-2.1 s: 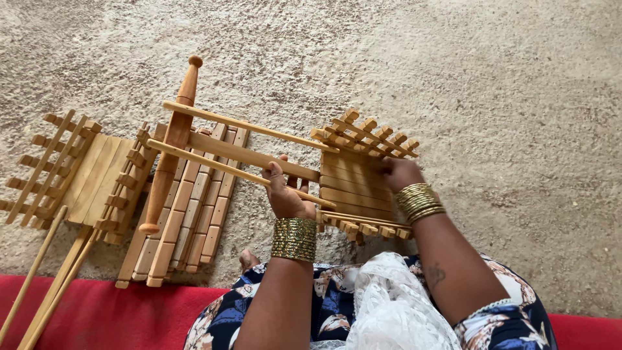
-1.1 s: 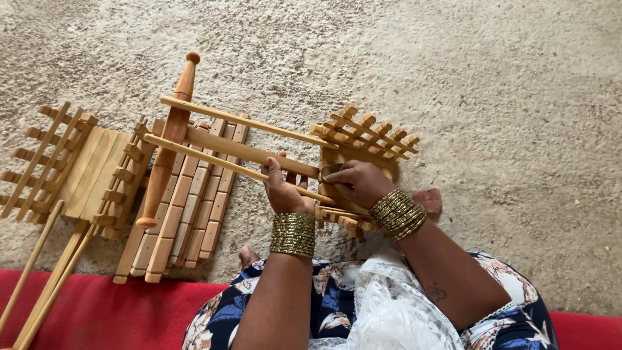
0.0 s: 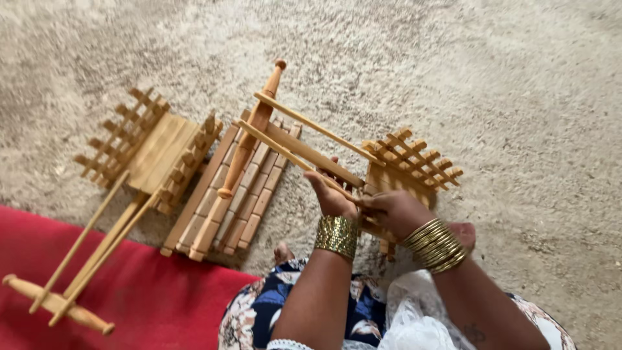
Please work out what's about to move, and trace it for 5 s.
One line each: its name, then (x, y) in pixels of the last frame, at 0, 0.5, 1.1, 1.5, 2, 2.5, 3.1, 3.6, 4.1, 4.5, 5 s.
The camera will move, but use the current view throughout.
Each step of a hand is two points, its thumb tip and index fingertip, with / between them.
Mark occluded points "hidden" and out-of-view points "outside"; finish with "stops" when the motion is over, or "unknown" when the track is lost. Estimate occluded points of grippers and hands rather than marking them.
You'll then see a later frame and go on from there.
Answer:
wooden model bullock cart: (350, 179) (352, 170) (361, 157) (366, 157) (365, 152) (355, 168) (353, 163) (362, 172) (356, 172) stops
small piece of sandpaper: (363, 203) (343, 182) (292, 127) (317, 145) (332, 158) (332, 119) (306, 132) (355, 150) (374, 175) (372, 181) (374, 186)
left hand: (303, 174)/(329, 159) (328, 162)/(342, 154) (342, 163)/(353, 152) (345, 162)/(355, 149) (347, 161)/(357, 146) (339, 161)/(358, 150) (323, 164)/(341, 147) (339, 161)/(354, 149) (321, 166)/(345, 156) (316, 167)/(350, 152) (311, 171)/(337, 156)
right hand: (368, 209)/(360, 202) (345, 192)/(336, 182) (310, 145)/(288, 136) (318, 156)/(303, 152) (334, 156)/(329, 150) (336, 134)/(327, 127) (315, 147)/(299, 136) (367, 152)/(353, 150) (389, 186)/(372, 187) (376, 199)/(374, 201) (381, 202)/(376, 201)

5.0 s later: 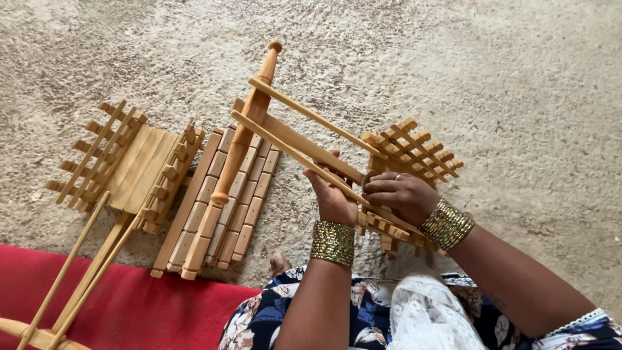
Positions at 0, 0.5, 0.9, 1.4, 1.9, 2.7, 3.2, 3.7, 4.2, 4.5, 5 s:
wooden model bullock cart: (351, 174) (349, 177) (357, 173) (331, 179) (342, 176) (342, 172) (341, 169) (340, 169) (331, 169) (334, 169) (326, 169)
small piece of sandpaper: (368, 183) (379, 202) (413, 199) (416, 172) (410, 172) (406, 163) (395, 167) (411, 170) (424, 160) (430, 156) (391, 174)
left hand: (302, 174)/(328, 155) (293, 175)/(317, 154) (331, 173)/(329, 149) (310, 170)/(306, 161) (289, 160)/(288, 170) (296, 167)/(291, 153) (304, 171)/(319, 157) (302, 171)/(318, 157) (291, 170)/(305, 156) (297, 170)/(310, 155) (290, 168)/(304, 155)
right hand: (377, 198)/(371, 198) (390, 208)/(379, 202) (410, 205)/(402, 193) (424, 184)/(413, 176) (419, 173)/(408, 164) (415, 166)/(402, 159) (406, 174)/(391, 168) (408, 179)/(402, 174) (378, 182)/(366, 181) (428, 163)/(430, 166) (388, 182)/(382, 176)

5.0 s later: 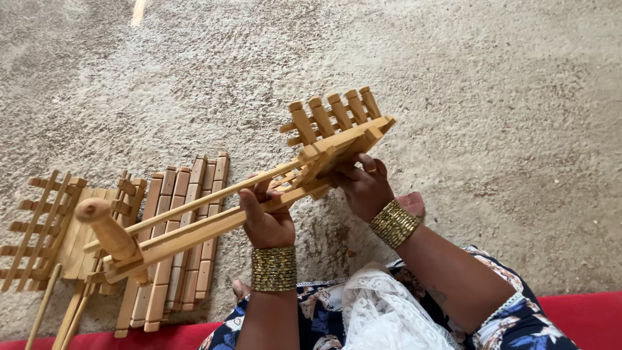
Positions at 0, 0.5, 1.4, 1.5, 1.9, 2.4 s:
wooden model bullock cart: (275, 186) (264, 186) (267, 187) (272, 184) (281, 183) (300, 185)
small piece of sandpaper: (340, 174) (336, 174) (329, 175) (331, 177) (332, 179) (322, 187)
left hand: (237, 195)/(252, 178) (225, 199)/(243, 182) (236, 193)/(244, 184) (240, 194)/(250, 181) (249, 199)/(263, 175) (257, 207)/(280, 178)
right hand: (340, 182)/(333, 178) (343, 170)/(343, 173) (334, 182)/(321, 174) (333, 184)/(322, 174) (340, 200)/(327, 176) (336, 205)/(316, 193)

